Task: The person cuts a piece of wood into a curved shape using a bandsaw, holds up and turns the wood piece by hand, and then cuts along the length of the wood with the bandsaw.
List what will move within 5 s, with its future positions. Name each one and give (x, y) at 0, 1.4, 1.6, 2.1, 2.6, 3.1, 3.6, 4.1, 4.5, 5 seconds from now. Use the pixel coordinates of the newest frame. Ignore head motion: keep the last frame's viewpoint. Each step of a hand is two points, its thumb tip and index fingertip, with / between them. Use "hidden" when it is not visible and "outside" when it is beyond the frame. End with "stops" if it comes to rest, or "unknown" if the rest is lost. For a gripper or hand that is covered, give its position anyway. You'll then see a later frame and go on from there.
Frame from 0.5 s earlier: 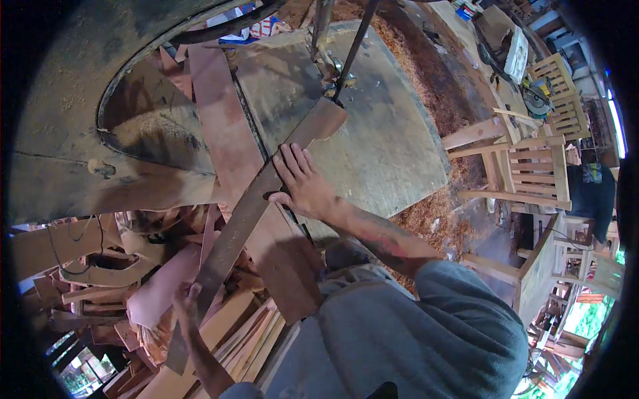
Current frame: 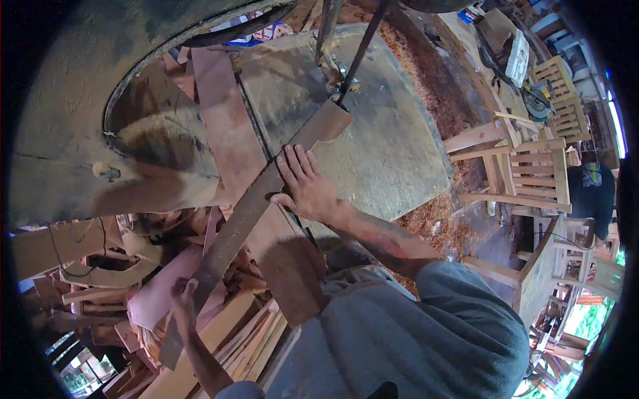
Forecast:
long narrow dark wood piece with curved end: (250, 209) (246, 204) (245, 205) (250, 209) (254, 213) (260, 216) (264, 217) (271, 221) (279, 225) (287, 225)
left hand: (192, 282)/(191, 283) (188, 275)/(185, 279) (188, 276)/(186, 281) (198, 284)/(196, 287) (206, 290)/(203, 291) (214, 294)/(212, 295) (216, 295)/(216, 296) (235, 304)/(230, 306) (246, 308)/(242, 312) (258, 313)/(254, 320)

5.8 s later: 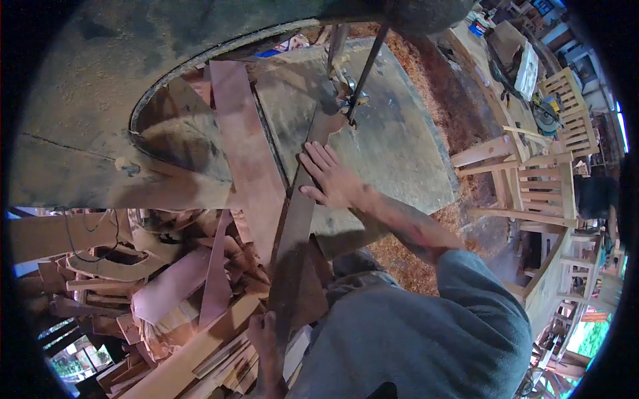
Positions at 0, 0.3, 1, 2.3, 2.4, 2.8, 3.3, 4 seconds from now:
long narrow dark wood piece with curved end: (298, 224) (300, 232) (298, 232) (310, 233) (311, 233) (310, 232) (312, 233) (319, 233)
left hand: (271, 314)/(267, 320) (272, 321)/(269, 325) (271, 317)/(267, 321) (290, 322)/(285, 326) (290, 322)/(286, 325) (290, 320)/(286, 325) (294, 319)/(286, 325) (306, 322)/(291, 328)
right hand: (304, 189)/(305, 154) (305, 203)/(306, 166) (307, 202)/(310, 165) unknown

